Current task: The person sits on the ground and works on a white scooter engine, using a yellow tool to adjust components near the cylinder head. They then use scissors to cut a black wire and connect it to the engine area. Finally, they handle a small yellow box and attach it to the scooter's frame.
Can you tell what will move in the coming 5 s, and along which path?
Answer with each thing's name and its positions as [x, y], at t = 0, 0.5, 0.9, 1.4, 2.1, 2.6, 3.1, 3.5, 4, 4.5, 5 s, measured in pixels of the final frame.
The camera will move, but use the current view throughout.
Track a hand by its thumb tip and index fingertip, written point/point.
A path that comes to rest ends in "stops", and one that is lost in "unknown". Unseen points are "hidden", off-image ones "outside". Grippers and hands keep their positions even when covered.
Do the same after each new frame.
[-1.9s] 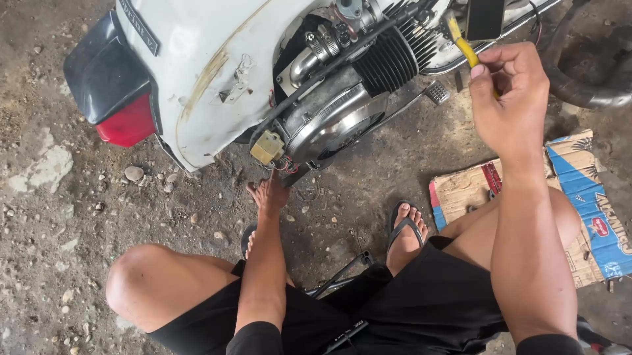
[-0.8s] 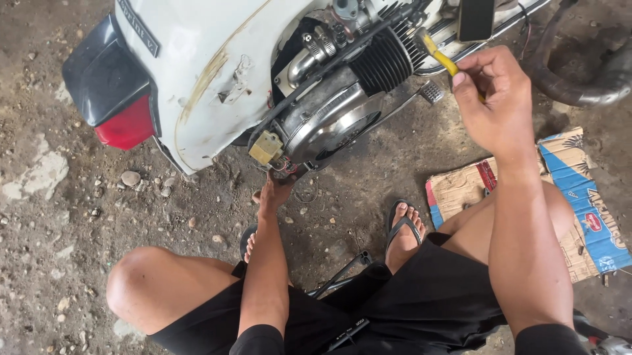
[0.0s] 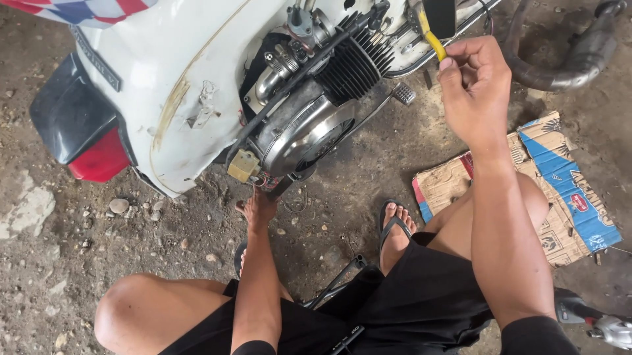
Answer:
yellow-handled wire brush: [434, 42] [500, 18] [441, 38] [426, 20] outside outside outside outside outside [375, 9] [327, 89]
left hand: [277, 199]/[260, 184] [282, 191]/[257, 179] [280, 195]/[265, 190] [237, 189]/[229, 180] [353, 46]/[352, 18] [372, 21]/[364, 19] [367, 18]/[354, 24] [378, 16]/[357, 24] [309, 39]/[308, 26] [225, 191]/[217, 179] [232, 176]/[232, 167]
right hand: [448, 61]/[451, 53] [509, 43]/[508, 35] [453, 58]/[456, 48] [433, 41]/[430, 37] outside/[384, 4] outside/[386, 2] outside/[390, 9] outside/[387, 9] outside [363, 24]/[347, 27] [317, 102]/[317, 113]

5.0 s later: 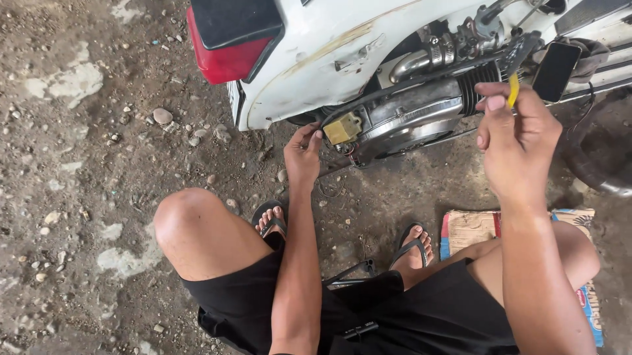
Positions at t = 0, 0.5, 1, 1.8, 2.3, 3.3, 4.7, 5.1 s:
yellow-handled wire brush: [513, 87] [491, 110] [494, 128] [466, 154] [480, 164] hidden hidden hidden
black-handled scissors: hidden hidden hidden hidden hidden hidden [541, 195] [346, 214]
left hand: [319, 132]/[320, 124] [315, 129]/[316, 122] [316, 129]/[319, 123] [317, 133]/[318, 127] [292, 130]/[297, 129] [435, 197]/[434, 208] [299, 162]/[299, 160] [305, 162]/[304, 158]
right hand: [497, 94]/[481, 106] [478, 117]/[463, 116] [480, 132]/[466, 132] [454, 160]/[442, 156] [464, 171]/[457, 158] [480, 291]/[490, 290] [542, 198]/[540, 185] [355, 221]/[362, 216]

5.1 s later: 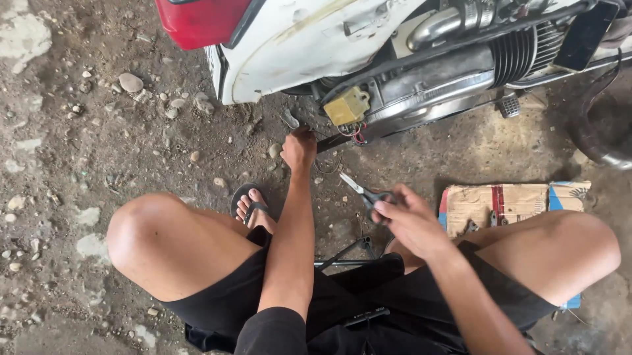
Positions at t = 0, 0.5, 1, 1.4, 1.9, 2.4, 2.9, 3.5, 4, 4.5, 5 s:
black-handled scissors: [367, 196] [335, 178] [320, 164] [319, 163] [311, 156] [313, 155] [313, 156] [316, 159] [316, 163] [316, 165] [311, 166]
thin black wire piece: hidden [309, 132] [309, 135] [304, 134] [301, 134] [300, 133] [300, 135] [301, 139] [301, 139] [301, 138] [294, 136]
left hand: [310, 132]/[308, 127] [308, 134]/[305, 129] [304, 138]/[304, 132] [304, 141]/[305, 135] [302, 141]/[304, 134] [303, 141]/[302, 136] [303, 144]/[303, 140] [302, 144]/[303, 135] [301, 144]/[303, 135] [302, 140]/[305, 137] [302, 141]/[303, 141]
right hand: [377, 205]/[385, 198] [339, 185]/[339, 172] [318, 167]/[317, 157] [315, 164]/[314, 155] [310, 160]/[310, 152] [311, 159]/[310, 152] [311, 160]/[310, 152] [313, 161]/[311, 155] [312, 165]/[311, 158] [313, 166]/[312, 160] [312, 164]/[312, 162]

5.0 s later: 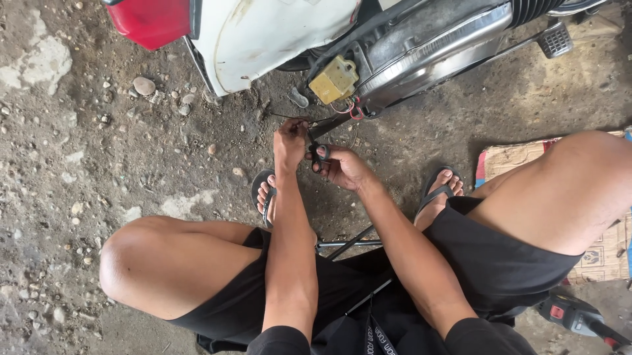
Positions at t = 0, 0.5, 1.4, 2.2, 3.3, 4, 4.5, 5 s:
black-handled scissors: [315, 151] [316, 146] [323, 163] [431, 179] [424, 244] [497, 177] [447, 149] [463, 159]
thin black wire piece: [298, 119] [293, 119] [292, 117] [279, 133] [338, 133] [421, 154] [449, 107] [594, 20]
left hand: [307, 123]/[308, 123] [303, 124]/[304, 122] [308, 126]/[310, 124] [279, 136]/[284, 132] [341, 144]/[351, 139] [431, 170]/[429, 161] [421, 131]/[438, 117] [548, 55]/[581, 36]
right hand: [316, 148]/[316, 147] [319, 143]/[318, 144] [316, 178]/[316, 161] [383, 171]/[379, 161] [387, 204]/[383, 217] [434, 154]/[434, 147] [431, 147]/[429, 149] [444, 129]/[442, 134]

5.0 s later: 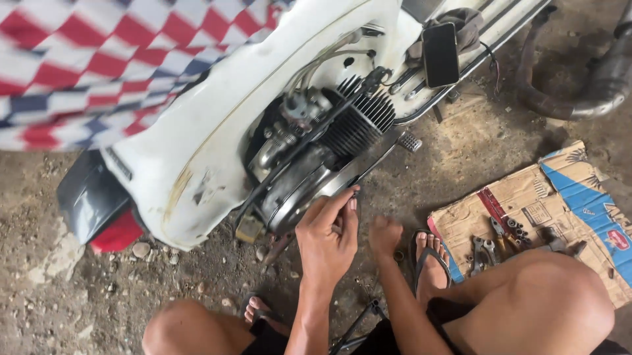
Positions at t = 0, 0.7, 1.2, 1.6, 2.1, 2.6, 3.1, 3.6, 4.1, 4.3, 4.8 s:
black-handled scissors: [387, 245] [398, 257] stops
thin black wire piece: [359, 181] [452, 116] [424, 97] [408, 95] [396, 87] [388, 86] [390, 85] [390, 88] [394, 83] [401, 77] [395, 87]
left hand: [346, 205]/[357, 192] [390, 106]/[382, 81] [372, 93]/[359, 89] [376, 84]/[362, 96] [373, 61]/[360, 95] [376, 86]/[367, 96] [371, 89]/[361, 91] [365, 79]/[364, 98] [360, 87]/[362, 76] [357, 92]/[366, 78] [347, 84]/[342, 87]
right hand: [380, 220]/[382, 223] [452, 95]/[451, 99] [423, 80]/[415, 76] [418, 88]/[408, 86] [403, 92]/[392, 89] [392, 92]/[386, 87] [391, 86]/[386, 80] [393, 95]/[385, 91] [393, 87]/[385, 87] [402, 85]/[393, 87] [404, 86]/[397, 85]

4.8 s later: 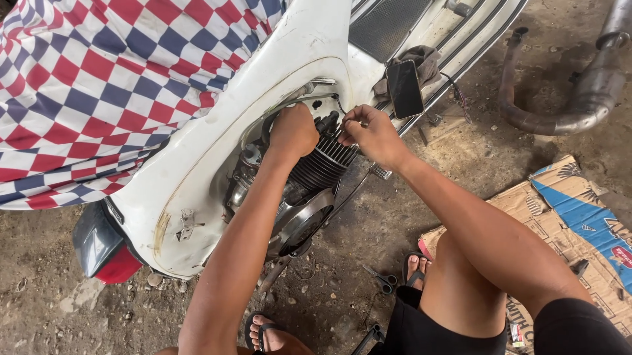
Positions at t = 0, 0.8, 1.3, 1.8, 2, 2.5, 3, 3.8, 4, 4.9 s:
thin black wire piece: [342, 125] [340, 113] [334, 111] stops
left hand: [307, 124]/[303, 126] [315, 107]/[324, 106] [322, 111]/[328, 107] [322, 111]/[330, 106] [324, 111]/[331, 106] [324, 114]/[332, 109] [323, 115]/[330, 112] [327, 116]/[329, 117] [326, 112]/[330, 111] [323, 137]/[316, 115]
right hand: [348, 125]/[344, 123] [347, 118]/[342, 113] [342, 116]/[343, 106] [340, 116]/[341, 107] [339, 115]/[340, 107] [336, 117]/[336, 110] [337, 116]/[337, 111] [333, 115]/[332, 112] [334, 110]/[332, 109] [339, 108]/[336, 114]

